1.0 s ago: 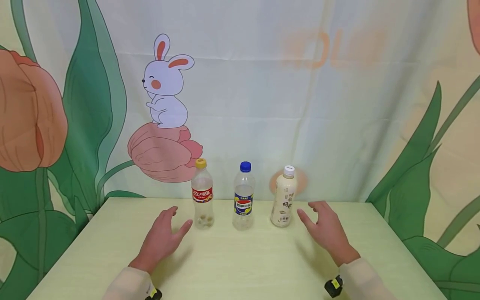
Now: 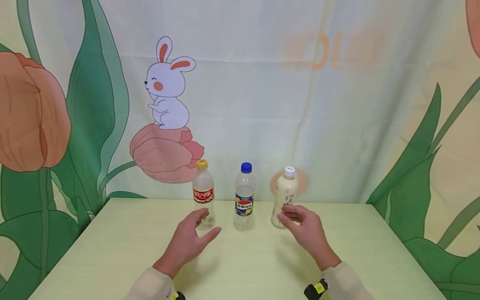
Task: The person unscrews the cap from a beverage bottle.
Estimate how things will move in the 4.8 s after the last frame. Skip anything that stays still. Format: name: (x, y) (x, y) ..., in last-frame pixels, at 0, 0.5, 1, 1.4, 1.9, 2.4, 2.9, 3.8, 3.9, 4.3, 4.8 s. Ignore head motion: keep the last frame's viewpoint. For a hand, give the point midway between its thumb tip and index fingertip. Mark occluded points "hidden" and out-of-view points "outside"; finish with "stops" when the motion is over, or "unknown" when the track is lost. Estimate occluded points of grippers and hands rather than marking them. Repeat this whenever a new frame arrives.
left hand: (213, 210) (221, 208) (229, 202) (232, 196) (238, 193) stops
right hand: (270, 205) (260, 197) (252, 185) (247, 174) (243, 166) (240, 163) stops

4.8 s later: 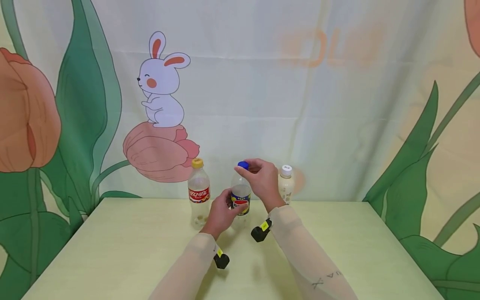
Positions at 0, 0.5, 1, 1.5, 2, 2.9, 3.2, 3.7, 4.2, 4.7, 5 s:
clear Pepsi bottle with blue label: (241, 201) (240, 201) (241, 205) (244, 214) (244, 226) (245, 231) (245, 233) stops
blue bottle cap: (243, 166) (243, 166) (244, 168) (248, 174) (248, 183) (249, 187) (249, 187) (249, 189) (249, 191) stops
left hand: (236, 191) (238, 191) (238, 194) (241, 203) (241, 214) (244, 218) (244, 219) stops
right hand: (234, 163) (234, 164) (235, 166) (238, 172) (236, 182) (236, 185) (236, 187) (237, 189) (236, 190) (236, 187) (237, 184)

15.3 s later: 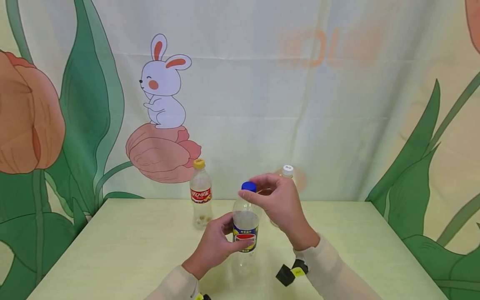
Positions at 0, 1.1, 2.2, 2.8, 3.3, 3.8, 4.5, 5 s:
clear Pepsi bottle with blue label: (245, 232) (244, 229) (245, 204) (243, 198) stops
blue bottle cap: (248, 187) (250, 182) (243, 219) (242, 237) (242, 239) (243, 241) stops
left hand: (245, 219) (244, 216) (240, 194) (241, 190) (241, 190) (240, 190) (240, 191) (237, 196)
right hand: (238, 184) (239, 178) (235, 212) (234, 227) (235, 230) (236, 232) (237, 233) (237, 228)

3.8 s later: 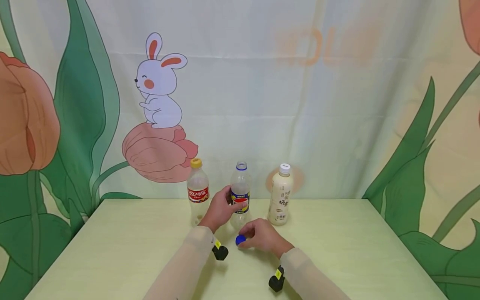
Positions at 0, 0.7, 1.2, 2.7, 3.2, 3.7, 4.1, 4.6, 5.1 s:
left hand: (238, 189) (237, 190) (235, 195) (238, 211) (253, 209) (264, 199) (265, 195) (270, 188) (272, 190)
right hand: (233, 231) (235, 232) (235, 227) (260, 200) (276, 181) (283, 163) (279, 163) (276, 164) (273, 166)

